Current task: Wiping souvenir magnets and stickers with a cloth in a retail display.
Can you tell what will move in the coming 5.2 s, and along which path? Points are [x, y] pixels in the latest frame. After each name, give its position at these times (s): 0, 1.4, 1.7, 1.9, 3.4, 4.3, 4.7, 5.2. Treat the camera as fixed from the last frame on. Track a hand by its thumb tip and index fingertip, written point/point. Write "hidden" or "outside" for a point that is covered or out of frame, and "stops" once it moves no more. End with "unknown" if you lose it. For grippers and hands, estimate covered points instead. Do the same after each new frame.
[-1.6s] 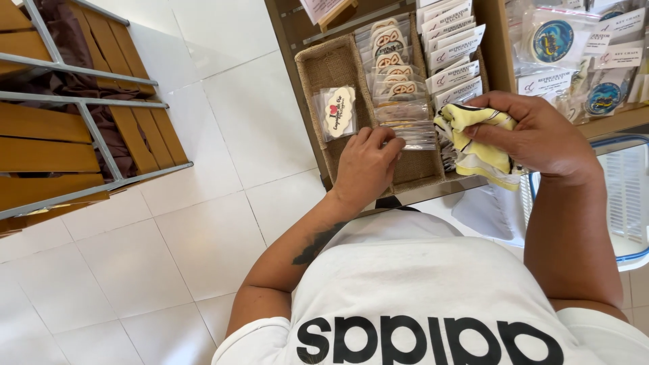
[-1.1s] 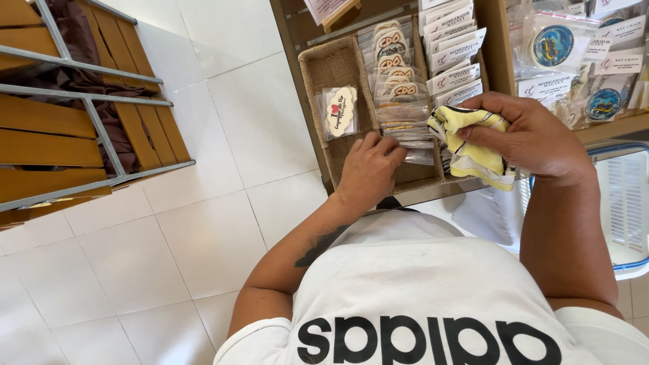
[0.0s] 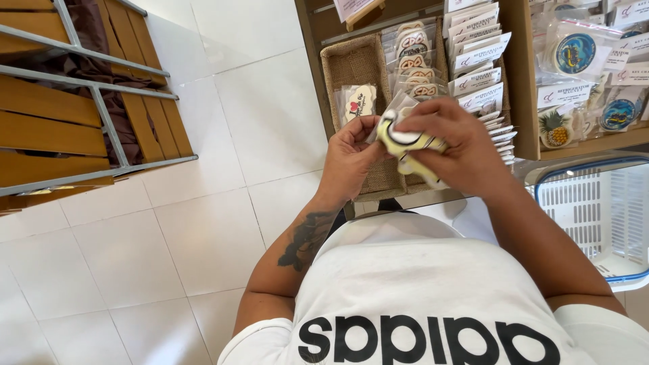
yellow patterned cloth: [411, 147] [394, 155] [398, 154] [413, 149] [487, 140] [417, 140] [402, 160] [407, 154]
bagged white heart-print magnet: [398, 112] [358, 109] [363, 106] [363, 106] [360, 102] [360, 102] hidden hidden
bagged white heart-print magnet: hidden hidden hidden hidden [436, 143] [386, 127] [362, 102] [361, 99]
left hand: [391, 137]/[386, 121] [349, 131]/[345, 117] [354, 132]/[345, 114] [355, 131]/[349, 112] [411, 152]/[424, 134] [378, 144]/[374, 124] [356, 119]/[347, 103] [358, 127]/[345, 99]
right hand: [406, 151]/[399, 130] [384, 147]/[376, 116] [387, 146]/[381, 114] [409, 144]/[404, 116] [485, 129]/[480, 102] [412, 139]/[407, 113] [392, 155]/[380, 124] [398, 146]/[391, 122]

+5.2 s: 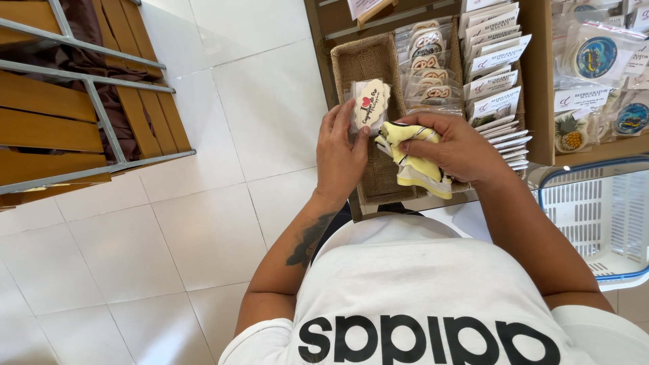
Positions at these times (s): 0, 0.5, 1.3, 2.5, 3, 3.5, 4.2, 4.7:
yellow patterned cloth: [416, 158] [493, 156] [499, 155] [452, 124] [409, 154] [442, 146] [494, 144] [494, 142]
bagged white heart-print magnet: hidden hidden [439, 144] [386, 124] [368, 105] stops
left hand: [366, 130]/[353, 101] [414, 145]/[422, 131] [413, 153]/[422, 144] [374, 141]/[363, 116] [363, 131]/[349, 106] [375, 129]/[361, 96] [410, 143]/[423, 127] [412, 152]/[426, 139]
right hand: [407, 150]/[400, 125] [489, 147]/[481, 124] [496, 149]/[486, 124] [446, 122]/[447, 96] [397, 150]/[389, 130] [436, 144]/[431, 119] [486, 137]/[483, 108] [488, 133]/[486, 107]

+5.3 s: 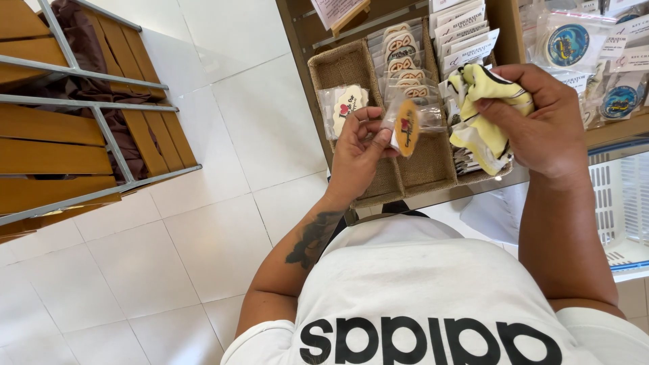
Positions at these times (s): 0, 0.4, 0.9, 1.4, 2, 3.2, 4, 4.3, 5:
yellow patterned cloth: [484, 117] [419, 139] [426, 162] [407, 158] [413, 146] [475, 139] [474, 135] [476, 135] [434, 144]
bagged yellow heart-print magnet: [406, 128] [393, 133] [371, 124] [359, 117] [349, 118] [334, 116] stops
bagged yellow heart-print magnet: hidden hidden hidden hidden hidden [420, 142] [425, 136] [425, 130] [405, 134]
left hand: [386, 135]/[381, 113] [376, 135]/[380, 115] [353, 138]/[353, 118] [342, 136]/[340, 118] [350, 130]/[341, 103] [398, 147]/[405, 125] [397, 146]/[408, 129] [404, 140]/[407, 131] [399, 148]/[392, 135]
right hand: [483, 106]/[490, 75] [415, 132]/[409, 110] [418, 154]/[407, 130] [399, 152]/[388, 126] [406, 136]/[398, 116] [469, 131]/[462, 103] [468, 125]/[465, 98] [471, 124]/[467, 99] [425, 144]/[425, 116]

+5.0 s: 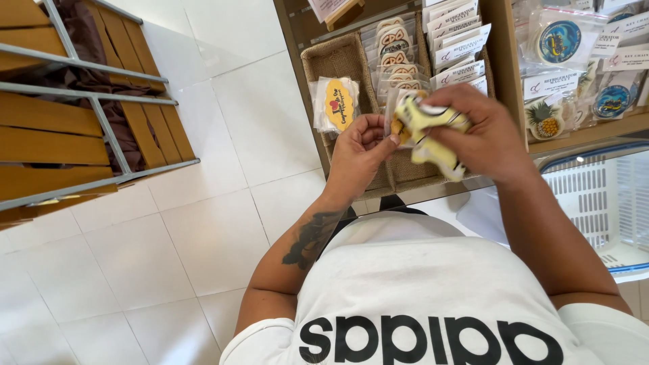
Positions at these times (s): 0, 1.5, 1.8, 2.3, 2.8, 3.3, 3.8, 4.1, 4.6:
yellow patterned cloth: [431, 134] [399, 184] [452, 150] [461, 148] [462, 124] [428, 124] [430, 130] [419, 142] [393, 171]
bagged yellow heart-print magnet: [402, 122] [332, 154] [333, 158] [334, 168] [334, 168] [334, 168] [334, 168] hidden hidden
bagged yellow heart-print magnet: hidden [382, 127] [382, 127] [394, 120] [400, 126] [391, 135] [350, 136] [340, 156] [347, 156]
left hand: [396, 138]/[389, 125] [341, 158]/[347, 146] [359, 142]/[364, 119] [372, 129]/[381, 115] [383, 139]/[378, 132] [382, 145]/[374, 130] [350, 151]/[332, 123] [336, 173]/[324, 137] [344, 171]/[333, 138]
right hand: [422, 134]/[422, 106] [387, 177]/[377, 158] [446, 143]/[440, 114] [454, 139]/[446, 114] [458, 116]/[460, 87] [421, 124]/[422, 101] [420, 126]/[419, 98] [411, 136]/[407, 109] [383, 170]/[380, 148]

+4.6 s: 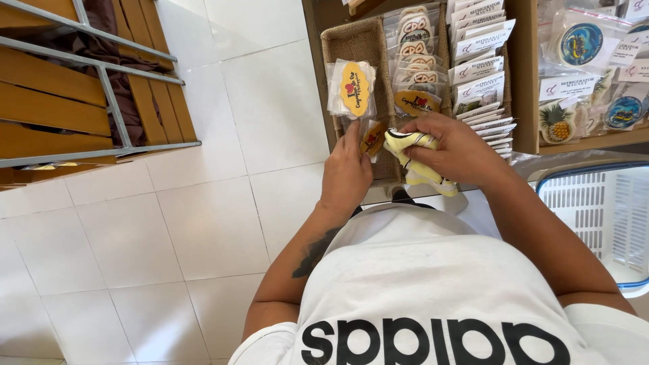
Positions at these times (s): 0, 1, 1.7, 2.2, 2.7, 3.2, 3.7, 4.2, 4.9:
yellow patterned cloth: [417, 159] [474, 148] [452, 133] [410, 152] [417, 135] [428, 143] [450, 152] [452, 155] [459, 148]
bagged yellow heart-print magnet: [417, 102] [427, 103] [441, 100] [397, 118] [359, 146] [368, 146] [374, 137] [363, 144] [363, 144]
bagged CDO Philippines magnet: hidden hidden hidden [419, 93] [419, 93] [419, 93] [419, 93] [419, 93] [432, 91]
left hand: [363, 158]/[356, 122] [399, 101]/[408, 89] [415, 121]/[410, 96] [389, 147]/[385, 123] [354, 161]/[352, 139] [354, 158]/[355, 135] [369, 152]/[369, 127] [403, 97]/[409, 63] [419, 97]/[414, 99]
right hand: [406, 158]/[405, 135] [470, 138]/[465, 117] [444, 136]/[454, 105] [404, 155]/[397, 133] [407, 128]/[411, 104] [420, 138]/[422, 114] [443, 145]/[440, 123] [445, 149]/[439, 128] [454, 144]/[445, 122]

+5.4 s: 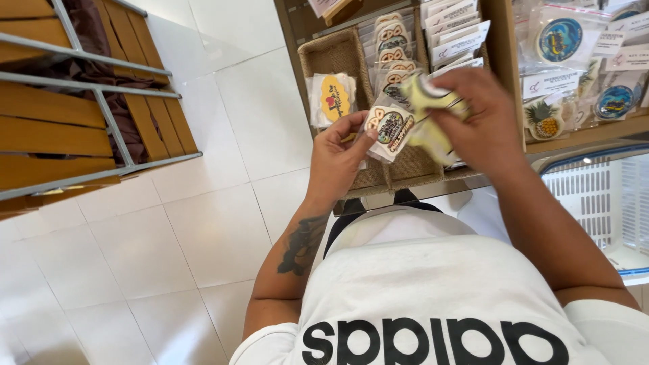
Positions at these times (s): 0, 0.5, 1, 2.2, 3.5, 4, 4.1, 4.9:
yellow patterned cloth: [433, 115] [424, 147] [433, 164] [411, 176] [468, 150] [439, 97] [421, 122] [419, 181]
bagged CDO Philippines magnet: [388, 128] [354, 123] [391, 124] [355, 153] [365, 168] [365, 168] [365, 168] hidden
bagged CDO Philippines magnet: [399, 84] [399, 84] [399, 84] [399, 84] [414, 88] [390, 125] [385, 128] [365, 146]
left hand: [373, 134]/[373, 116] [337, 131]/[333, 114] [338, 154]/[337, 140] [343, 162]/[348, 140] [395, 96]/[398, 86] [371, 133]/[371, 115] [371, 137]/[372, 117] [349, 154]/[348, 138]
right hand: [430, 111]/[434, 87] [416, 136]/[410, 102] [423, 157]/[410, 135] [402, 178]/[390, 163] [463, 145]/[451, 121] [438, 99]/[440, 75] [422, 121]/[420, 95] [409, 178]/[392, 152]

